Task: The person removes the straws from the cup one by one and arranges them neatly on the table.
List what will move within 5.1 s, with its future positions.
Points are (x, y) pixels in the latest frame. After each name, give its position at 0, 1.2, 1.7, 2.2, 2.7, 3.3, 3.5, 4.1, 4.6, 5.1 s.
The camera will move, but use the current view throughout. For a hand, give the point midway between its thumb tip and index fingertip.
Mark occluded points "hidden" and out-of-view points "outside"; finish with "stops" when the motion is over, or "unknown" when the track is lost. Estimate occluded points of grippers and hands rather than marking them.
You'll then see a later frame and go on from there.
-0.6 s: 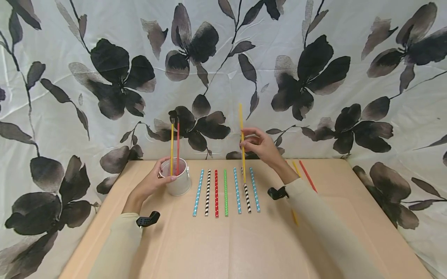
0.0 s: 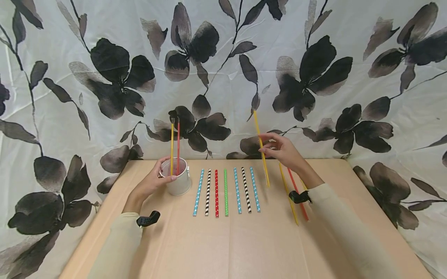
yellow plastic straw: (262, 149) (299, 159) (314, 170) (320, 178) (325, 188) stops
right hand: (260, 144) (296, 155) (310, 162) (316, 170) (318, 179) (315, 181) (315, 182) (317, 180) (316, 184) (317, 183)

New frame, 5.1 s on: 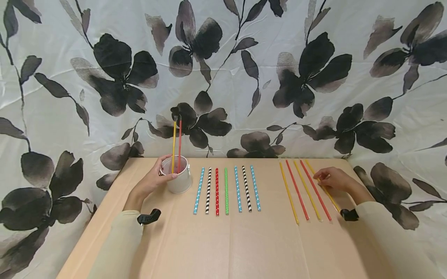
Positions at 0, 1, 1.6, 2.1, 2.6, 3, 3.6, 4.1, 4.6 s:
right hand: (317, 181) (316, 173) (300, 161) (278, 153) (262, 152) (248, 152) (231, 152) (213, 154) (196, 152)

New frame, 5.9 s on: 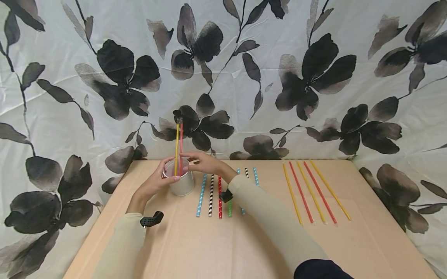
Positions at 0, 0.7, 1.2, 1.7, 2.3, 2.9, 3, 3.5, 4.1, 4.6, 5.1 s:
red plastic straw: (182, 147) (190, 143) (199, 134) (214, 134) (236, 137) (260, 151) (265, 154) (286, 158) (315, 167) (332, 177) (340, 193)
right hand: (180, 162) (187, 155) (198, 142) (211, 137) (233, 140) (257, 149) (262, 150) (285, 155) (313, 162) (330, 171) (337, 187)

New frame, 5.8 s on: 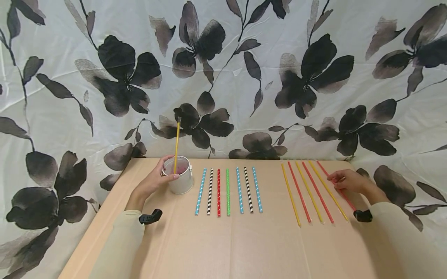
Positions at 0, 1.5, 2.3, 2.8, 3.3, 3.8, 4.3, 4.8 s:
yellow plastic straw: (177, 146) (177, 146) (177, 146) (177, 146) (177, 146) (177, 146) (179, 143) (189, 137)
right hand: (333, 184) (296, 157) (253, 160) (225, 157) (198, 154) (177, 155) (176, 155) (188, 145)

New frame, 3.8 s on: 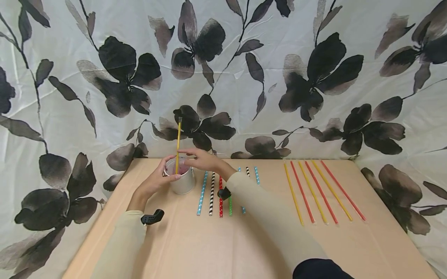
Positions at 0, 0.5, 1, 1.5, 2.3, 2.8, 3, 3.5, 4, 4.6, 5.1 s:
yellow plastic straw: (179, 146) (180, 145) (190, 139) (207, 137) (253, 145) (293, 155) (305, 157) (337, 172) (352, 185) (357, 193) (357, 194)
right hand: (178, 157) (177, 157) (189, 147) (208, 139) (251, 143) (291, 151) (303, 153) (332, 165) (347, 180) (350, 187) (348, 185)

